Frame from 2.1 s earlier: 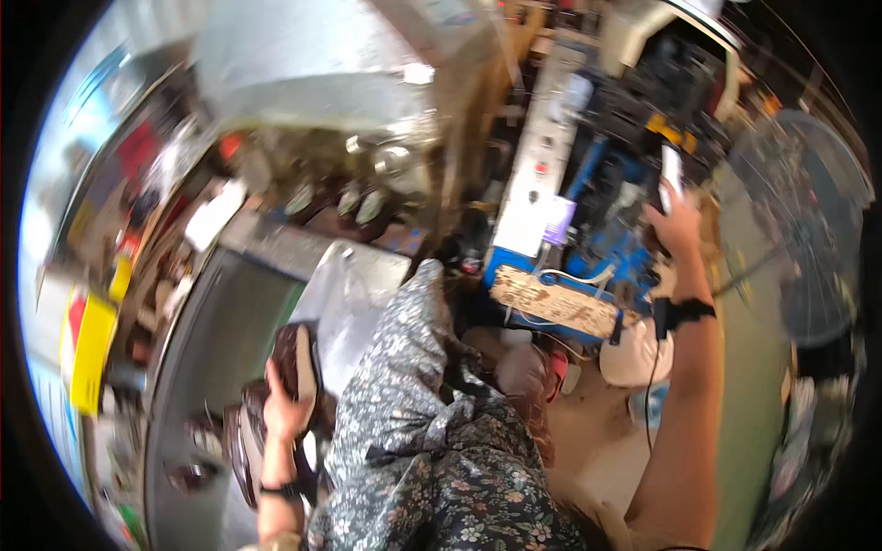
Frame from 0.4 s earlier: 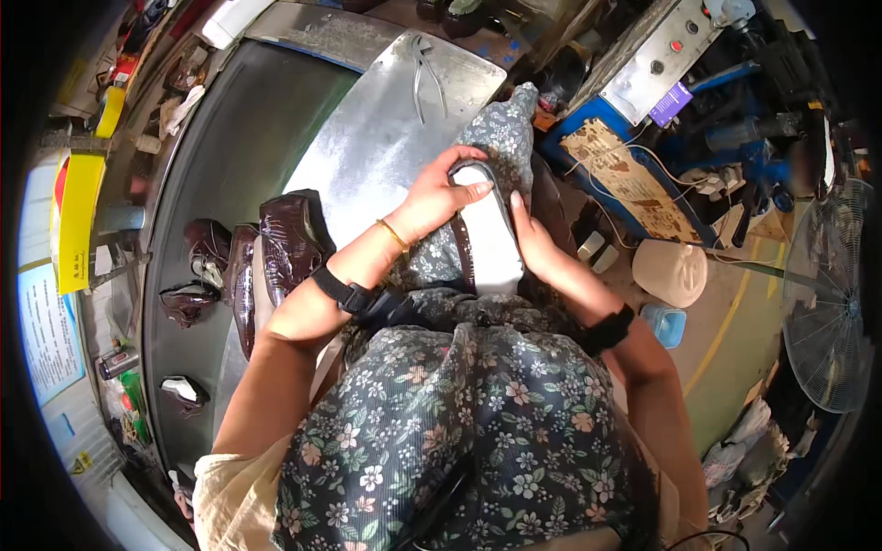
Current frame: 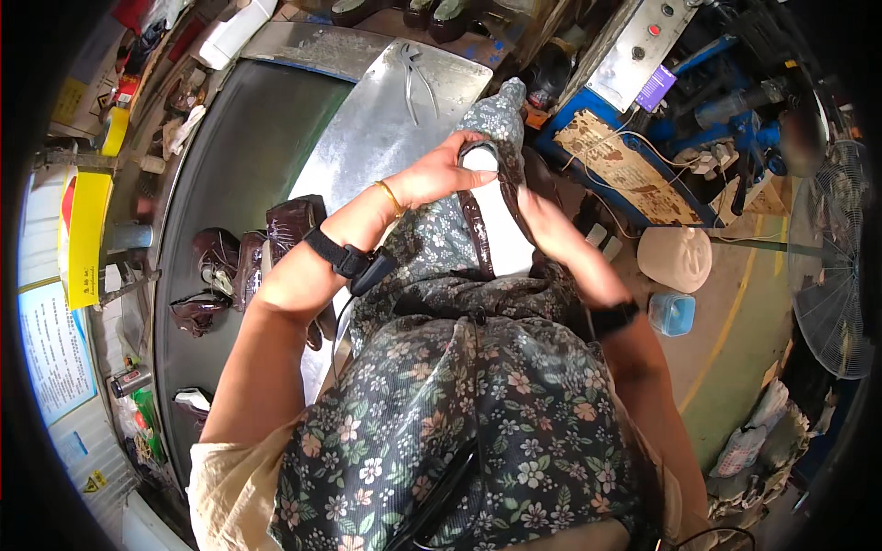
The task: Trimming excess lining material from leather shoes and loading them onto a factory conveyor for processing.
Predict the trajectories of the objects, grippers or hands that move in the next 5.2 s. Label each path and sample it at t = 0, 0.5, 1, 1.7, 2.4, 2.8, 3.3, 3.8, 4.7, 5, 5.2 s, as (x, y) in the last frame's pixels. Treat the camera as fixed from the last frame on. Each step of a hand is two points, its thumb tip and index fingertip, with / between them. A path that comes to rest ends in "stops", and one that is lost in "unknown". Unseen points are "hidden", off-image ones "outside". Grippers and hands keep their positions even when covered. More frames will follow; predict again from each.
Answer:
dark brown leather shoe with white underside: hidden hidden hidden (805, 161) (805, 161) (805, 161) (805, 161) (808, 148) (522, 272) (570, 179) (538, 50)
dark brown leather shoe with white underside: (495, 214) (473, 206) (477, 210) (476, 206) (461, 188) (478, 203) (473, 203) (369, 147) (369, 147) (380, 154) (381, 156)
left hand: (496, 175)/(493, 144) (458, 175)/(439, 161) (429, 194)/(429, 181) (436, 208)/(444, 209) (452, 196)/(429, 167) (460, 109)/(458, 137) (478, 255)/(434, 181) (427, 242)/(425, 209) (425, 185)/(374, 152) (402, 186)/(367, 172) (401, 190)/(365, 170)
right hand: (513, 194)/(502, 181) (477, 183)/(477, 161) (490, 198)/(495, 170) (491, 196)/(490, 167) (472, 181)/(489, 156) (502, 102)/(488, 125) (518, 79)/(464, 124) (795, 165)/(813, 154) (599, 271)/(581, 243) (596, 218)/(635, 203) (554, 73)/(575, 74)

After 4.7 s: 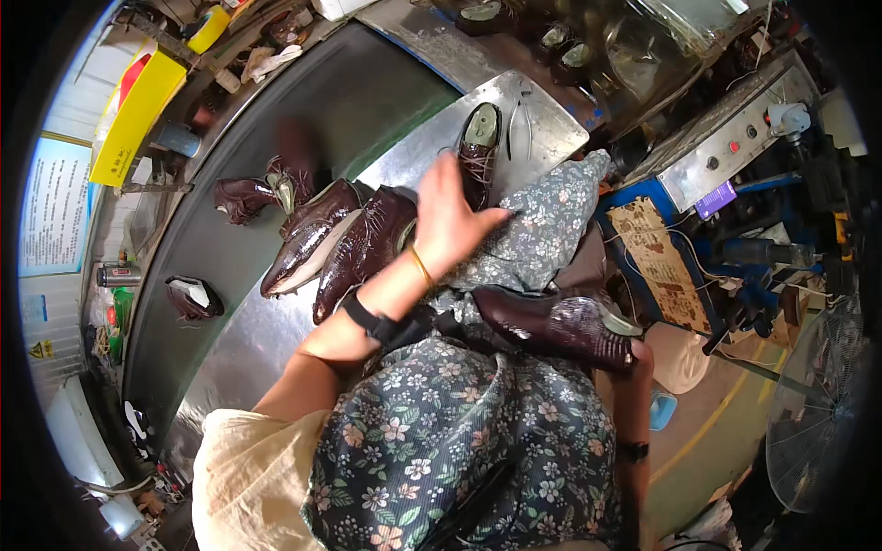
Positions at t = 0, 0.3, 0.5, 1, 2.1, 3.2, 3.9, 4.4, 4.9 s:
dark brown leather shoe with white underside: (558, 328) (623, 259) (636, 136) (595, 101) stops
dark brown leather shoe with white underside: (475, 158) (470, 174) (471, 176) (485, 122) (648, 279) (559, 305) stops
metal lasting pliers: (520, 121) (520, 121) (520, 121) (520, 121) (520, 121) (640, 314) (633, 316) (613, 318) (615, 318)
left hand: (506, 220)/(472, 171) (477, 211)/(446, 184) (475, 214)/(445, 182) (498, 135)/(490, 130) (563, 267)/(613, 224) (577, 316)/(587, 290) (577, 318)/(590, 296) (576, 312)/(582, 293) (577, 313)/(580, 289)
right hand: (623, 348)/(614, 318) (631, 301)/(669, 298) (642, 162)/(657, 168) (570, 134)/(600, 118) (668, 321)/(607, 272) (627, 332)/(624, 351) (630, 338)/(625, 354) (613, 332)/(598, 344) (612, 326)/(604, 342)

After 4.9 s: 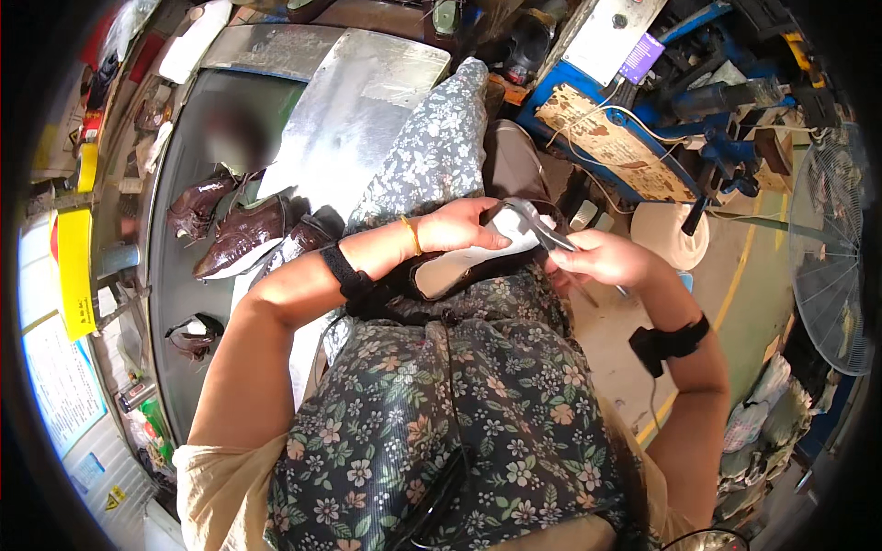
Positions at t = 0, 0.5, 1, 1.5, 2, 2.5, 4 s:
dark brown leather shoe with white underside: (478, 252) (488, 241) (486, 254) (478, 251) (459, 250) (415, 264) (803, 99)
metal lasting pliers: (549, 237) (537, 234) (564, 234) (544, 211) (443, 172) (333, 150) (333, 150)
left hand: (508, 245)/(509, 214) (509, 249)/(518, 215) (524, 246)/(509, 216) (515, 256)/(483, 210) (414, 279)/(416, 242) (378, 311)/(386, 240) (419, 230)/(422, 216)
right hand: (550, 247)/(551, 266) (541, 251)/(552, 245) (553, 278)/(561, 279) (550, 233)/(551, 260) (443, 191)/(463, 197) (446, 243)/(437, 220) (791, 136)/(809, 114)

